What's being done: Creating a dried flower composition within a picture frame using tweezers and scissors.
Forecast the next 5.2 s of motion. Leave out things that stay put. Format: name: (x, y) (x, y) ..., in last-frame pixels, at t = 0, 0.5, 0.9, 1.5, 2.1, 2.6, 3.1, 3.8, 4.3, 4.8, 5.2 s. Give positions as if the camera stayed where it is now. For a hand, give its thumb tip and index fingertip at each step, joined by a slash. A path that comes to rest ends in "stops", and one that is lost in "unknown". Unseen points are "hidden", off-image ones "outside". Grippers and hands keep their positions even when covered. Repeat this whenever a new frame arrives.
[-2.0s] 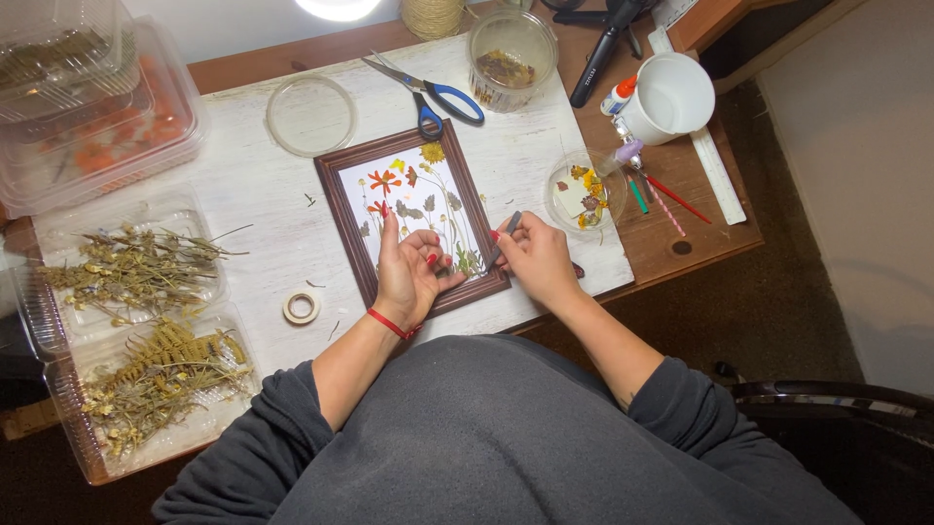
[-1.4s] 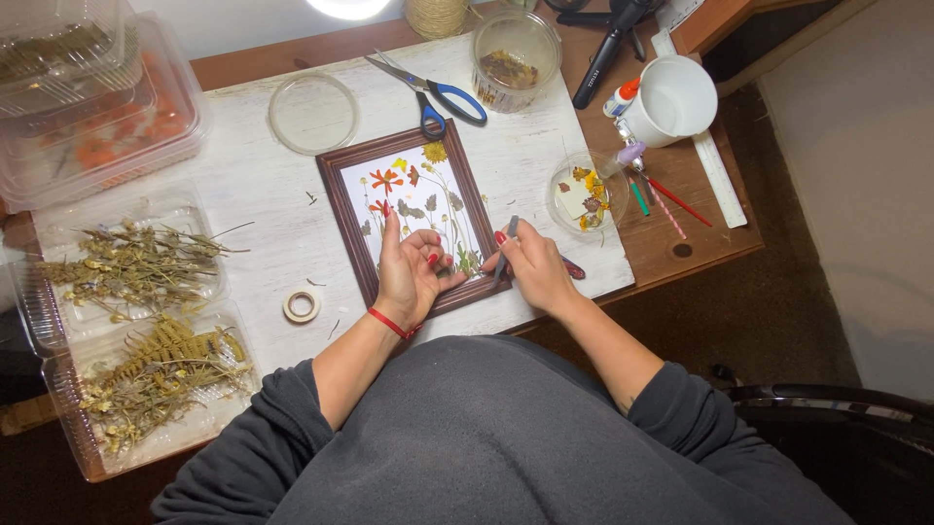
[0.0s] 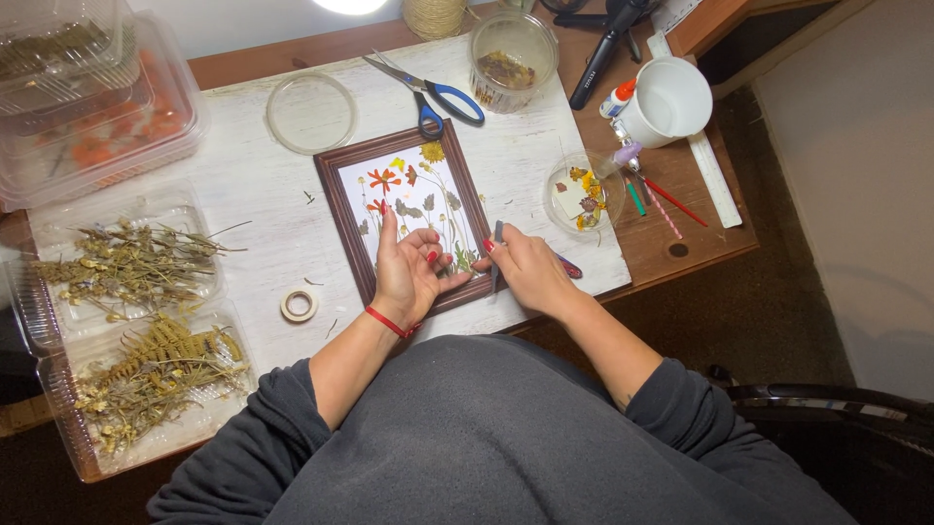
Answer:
dark metal tweezers: (496, 255) (504, 252) (501, 258) (510, 247) (509, 241) (516, 245) (510, 257) (511, 260) (515, 262) (523, 243) (514, 241)
left hand: (384, 213)/(433, 241) (386, 214)/(432, 240) (386, 215)/(432, 241) (383, 215)/(429, 244) (387, 216)/(429, 246) (379, 231)/(425, 268) (372, 234)/(427, 275) (399, 244)/(440, 284) (441, 290)/(458, 305) (454, 270)/(457, 257) (458, 267)/(474, 252)
right hand: (490, 242)/(502, 255) (500, 242)/(502, 250) (495, 247)/(499, 256) (505, 237)/(502, 246) (509, 228)/(504, 235) (510, 256)/(503, 247) (504, 263)/(503, 254) (500, 269)/(502, 260) (502, 271)/(505, 263) (512, 251)/(515, 244) (505, 249)/(505, 240)

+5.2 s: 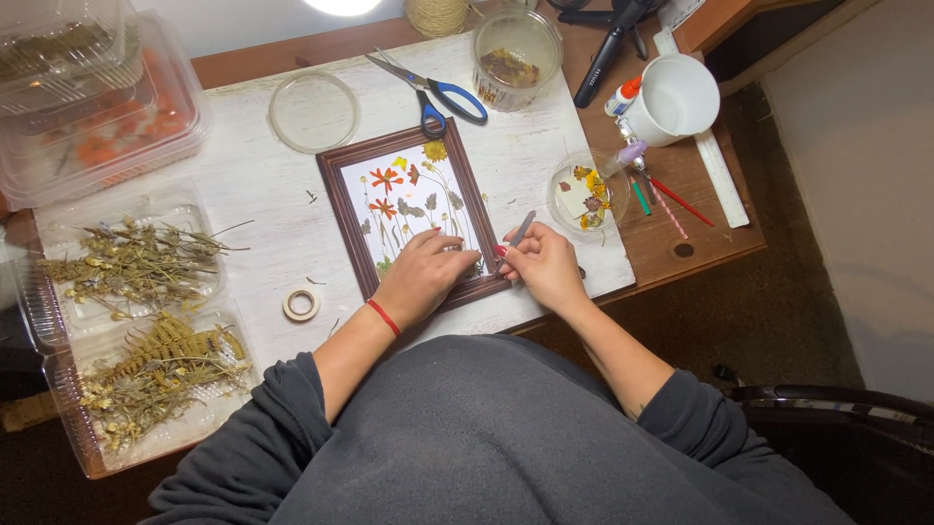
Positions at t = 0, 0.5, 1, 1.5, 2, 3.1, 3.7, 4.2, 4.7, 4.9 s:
dark metal tweezers: (515, 241) (506, 239) (502, 239) (500, 238) (497, 235) (496, 232) (494, 232) (492, 233) (496, 234) (500, 232)
left hand: (459, 266)/(475, 252) (463, 265)/(479, 253) (461, 262)/(475, 252) (467, 269)/(471, 245) (466, 271)/(471, 237) (464, 266)/(465, 230) (465, 274)/(466, 233) (464, 274)/(472, 227) (463, 274)/(470, 221) (463, 276)/(469, 220)
right hand: (506, 248)/(507, 240) (497, 246)/(501, 238) (494, 250)/(497, 242) (492, 250)/(496, 242) (488, 247)/(491, 237) (487, 241)/(489, 231) stops

